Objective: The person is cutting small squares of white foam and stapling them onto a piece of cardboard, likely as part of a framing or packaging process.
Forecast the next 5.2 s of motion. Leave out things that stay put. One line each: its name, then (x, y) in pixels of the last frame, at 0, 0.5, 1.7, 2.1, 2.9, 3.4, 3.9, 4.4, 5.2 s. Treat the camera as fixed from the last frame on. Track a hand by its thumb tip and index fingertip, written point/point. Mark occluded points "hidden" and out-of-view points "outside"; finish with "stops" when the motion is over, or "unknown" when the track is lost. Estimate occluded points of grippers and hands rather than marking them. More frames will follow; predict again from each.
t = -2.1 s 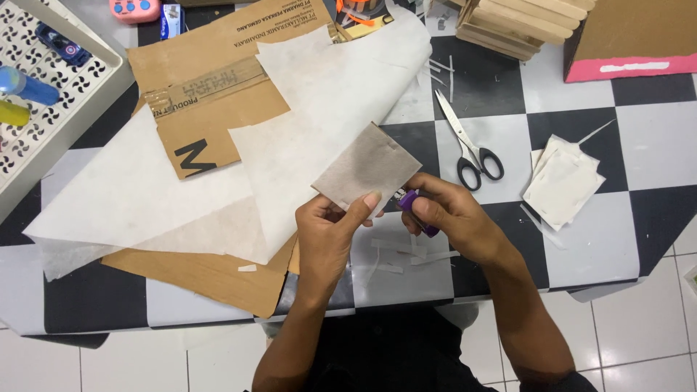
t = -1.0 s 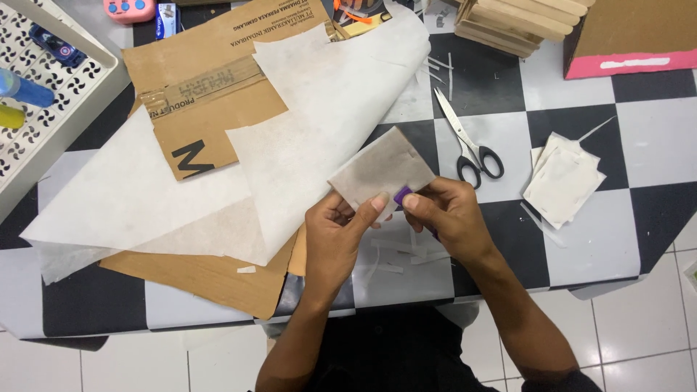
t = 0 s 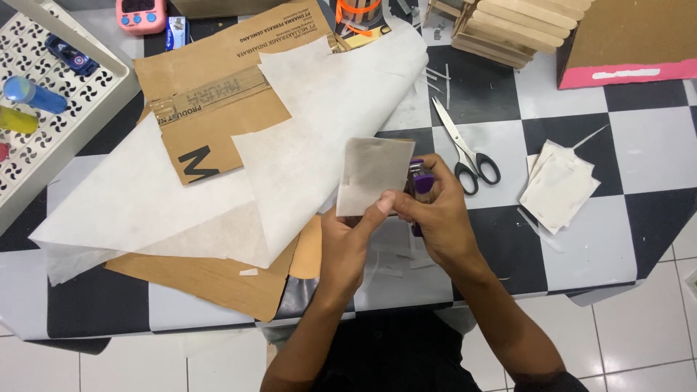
small foam-covered cardboard square: (375, 176) (364, 172) (361, 177) (354, 182) (410, 137) (440, 100) (456, 87) (496, 88) (482, 116)
purple stapler: (420, 187) (416, 214) (419, 204) (424, 198) (422, 205) stops
large white foam sheet: (264, 177) (264, 177) (264, 177) (264, 177) (264, 177) (298, 192) (359, 182) (384, 169) (393, 210)
large cardboard piece printed with M: (222, 94) (222, 94) (222, 94) (222, 94) (222, 94) (222, 94) (242, 100) (211, 120) (206, 129)
left hand: (391, 196)/(391, 192) (375, 197)/(369, 199) (361, 187)/(369, 192) (354, 208)/(352, 210) (274, 161)/(237, 116) (386, 219)/(413, 202) (324, 181)/(318, 140) (296, 187)/(267, 158) (486, 115)/(470, 105)
right hand: (380, 192)/(400, 170) (406, 196)/(386, 206) (396, 214)/(405, 192) (408, 199)/(415, 173) (435, 146)/(425, 140) (385, 141)/(426, 130) (463, 126)/(488, 113) (510, 130)/(540, 113) (492, 148)/(494, 142)

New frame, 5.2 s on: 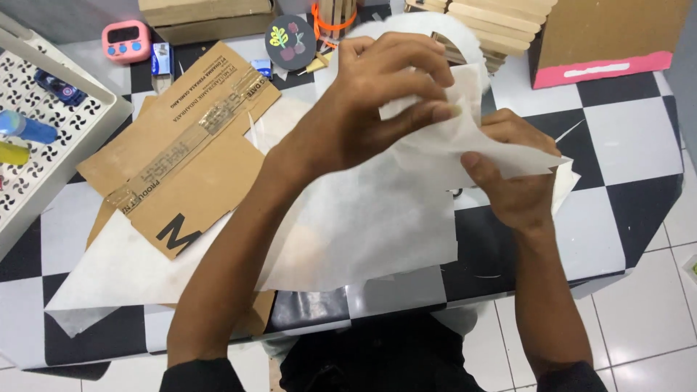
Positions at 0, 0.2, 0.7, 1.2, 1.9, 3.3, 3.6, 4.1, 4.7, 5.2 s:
small foam-covered cardboard square: (452, 120) (456, 125) (464, 146) (451, 142) (462, 135) (361, 138) (376, 141) stops
large white foam sheet: (365, 212) (368, 207) (371, 204) (369, 204) (376, 209) (335, 235) (332, 231) (327, 226) (324, 229) (330, 227)
left hand: (452, 119)/(437, 111) (457, 136)/(437, 114) (469, 130)/(440, 115) (445, 115)/(445, 116) (452, 104)/(424, 99) (355, 145)/(357, 124) (364, 139)/(374, 124) (363, 139)/(359, 147) (368, 142)/(366, 140) (369, 143)/(367, 148)
right hand: (465, 150)/(469, 144) (470, 156)/(479, 152) (480, 167)/(497, 174) (479, 147)/(518, 144) (489, 134)/(517, 125) (386, 177)/(383, 157) (400, 126)/(422, 59) (393, 123)/(410, 86) stops

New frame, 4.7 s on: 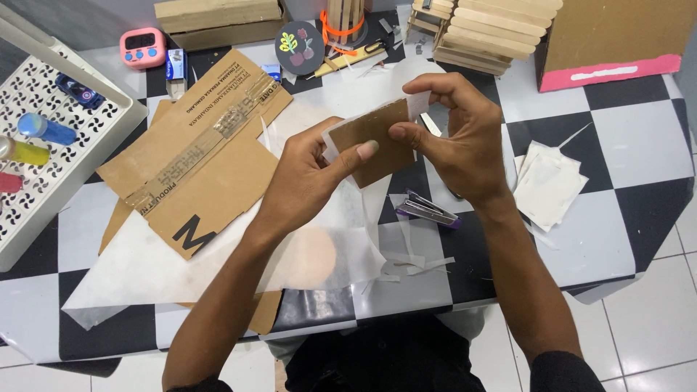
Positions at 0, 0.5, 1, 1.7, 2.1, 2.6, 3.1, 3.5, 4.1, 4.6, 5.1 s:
small foam-covered cardboard square: (371, 142) (376, 143) (377, 144) (358, 137) (349, 138) (353, 137) (356, 140) (363, 138) (334, 123) (295, 127) (263, 144)
black-handled scissors: (432, 127) (432, 127) (432, 127) (432, 127) (432, 127) (432, 127) (432, 127) (432, 127) (458, 162) (460, 163) (452, 189)
large white foam sheet: (327, 226) (331, 226) (333, 225) (337, 222) (333, 222) (334, 222) (334, 222) (338, 222) (335, 205) (324, 193) (314, 197)
left hand: (370, 144)/(369, 142) (371, 144)/(370, 150) (373, 148)/(375, 144) (355, 145)/(354, 142) (346, 151)/(339, 160) (350, 151)/(336, 170) (354, 150)/(347, 146) (358, 146)/(343, 174) (332, 132)/(325, 145) (292, 132)/(285, 124) (257, 144)/(255, 143)
right hand: (391, 128)/(409, 87) (394, 129)/(411, 89) (393, 133)/(409, 91) (376, 123)/(390, 88) (366, 125)/(378, 90) (368, 125)/(378, 89) (371, 125)/(381, 90) (376, 122)/(390, 87) (453, 198)/(447, 180) (471, 188)/(473, 170) (457, 212)/(451, 184)

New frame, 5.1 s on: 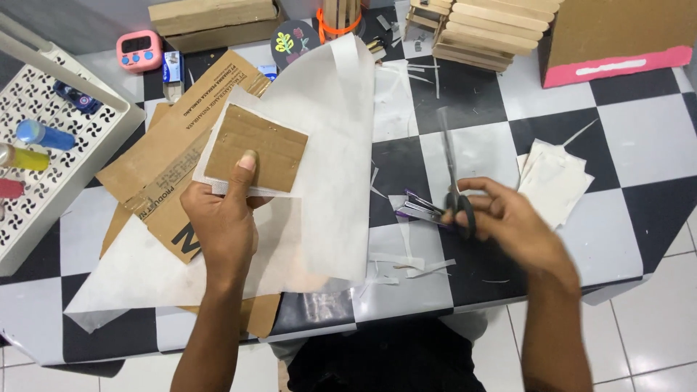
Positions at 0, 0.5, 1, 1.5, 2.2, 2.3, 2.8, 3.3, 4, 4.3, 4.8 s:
small foam-covered cardboard square: (257, 149) (258, 154) (264, 173) (262, 185) (261, 190) (261, 191) (265, 194) (267, 195) (261, 200) (256, 201) (231, 204)
black-handled scissors: (453, 191) (324, 279) (319, 260) (323, 254) (322, 246) (322, 246) (324, 238) (323, 230) (324, 225) (328, 232) (353, 206)
large white foam sheet: (310, 201) (312, 203) (324, 195) (329, 197) (329, 198) (330, 198) (332, 198) (333, 192) (329, 188) (326, 183) (308, 184)
left hand: (251, 149)/(250, 148) (246, 164)/(245, 150) (253, 183)/(253, 169) (253, 196)/(249, 183) (253, 200)/(251, 188) (253, 202)/(248, 189) (255, 203)/(254, 195) (258, 203)/(256, 197) (251, 209)/(249, 201) (244, 209)/(243, 201) (210, 210)/(209, 200)
right hand: (458, 214)/(451, 185) (329, 330)/(309, 301) (299, 290)/(304, 261) (304, 287)/(309, 258) (308, 281)/(312, 258) (307, 281)/(311, 258) (307, 272)/(315, 249) (310, 260)/(315, 241) (312, 259)/(317, 238) (329, 271)/(323, 250) (380, 254)/(357, 224)

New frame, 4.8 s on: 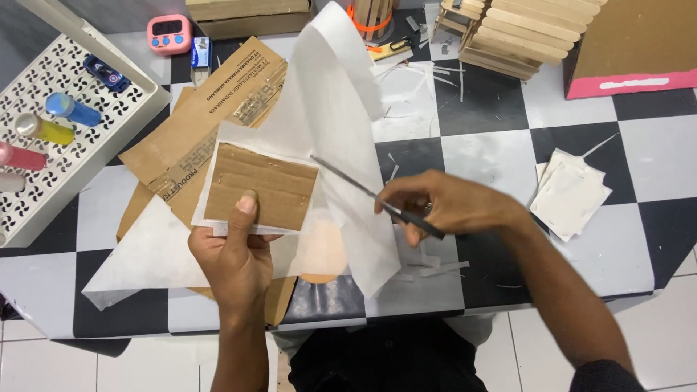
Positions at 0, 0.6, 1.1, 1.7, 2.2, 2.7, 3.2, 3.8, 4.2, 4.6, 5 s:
small foam-covered cardboard square: (261, 187) (252, 194) (247, 197) (261, 200) (265, 201) (269, 205) (271, 207) (283, 195) (293, 196) (288, 197) (297, 195)
black-handled scissors: (379, 199) (377, 193) (372, 193) (360, 173) (362, 169) (355, 171) (347, 172) (341, 169) (339, 167) (362, 125) (370, 147)
large white foam sheet: (338, 174) (331, 167) (324, 168) (323, 159) (326, 159) (332, 159) (334, 159) (343, 174) (354, 180) (362, 228) (362, 228)
left hand: (242, 192)/(240, 183) (231, 191)/(231, 178) (225, 199)/(227, 181) (242, 209)/(238, 193) (248, 209)/(245, 194) (255, 217)/(251, 202) (257, 218)/(254, 203) (268, 200)/(269, 193) (282, 204)/(282, 202) (277, 213)/(277, 211) (288, 199)/(290, 196)
right hand: (406, 247)/(380, 217) (407, 231)/(376, 209) (406, 233)/(369, 214) (401, 216)/(360, 180) (395, 219)/(365, 180) (386, 219)/(360, 181) (380, 221)/(352, 182) (367, 219)/(350, 181) (361, 215)/(345, 180) (381, 155)/(366, 132) (406, 165)/(394, 153)

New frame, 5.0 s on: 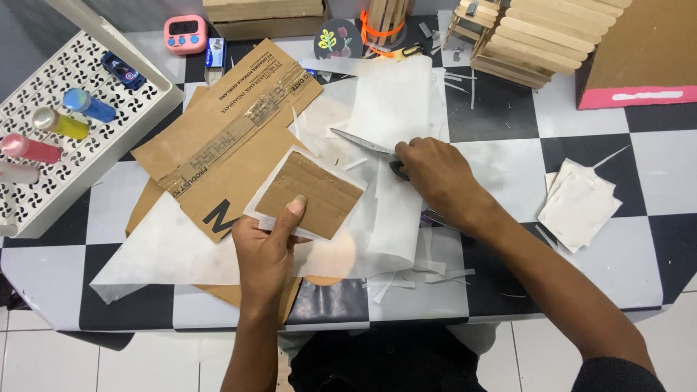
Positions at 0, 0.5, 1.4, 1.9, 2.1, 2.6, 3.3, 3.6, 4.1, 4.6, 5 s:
small foam-covered cardboard square: (308, 195) (330, 199) (351, 185) (352, 188) (354, 189) (373, 161) (366, 165) (365, 167) (376, 162) (385, 167) (387, 165)
left hand: (299, 199)/(301, 196) (324, 206)/(323, 206) (348, 196)/(346, 194) (348, 200)/(347, 195) (347, 201)/(346, 196) (353, 178)/(322, 162) (351, 183)/(357, 203) (338, 184)/(347, 191) (380, 185)/(375, 177) (386, 186)/(383, 185) (394, 189)/(387, 183)
right hand: (416, 169)/(404, 156) (376, 205)/(364, 183) (384, 198)/(382, 188) (387, 200)/(382, 190) (386, 200)/(382, 191) (391, 181)/(397, 179) (360, 219)/(371, 200) (397, 211)/(387, 199) (397, 194)/(391, 178) (404, 197)/(397, 183) (404, 198)/(398, 182)

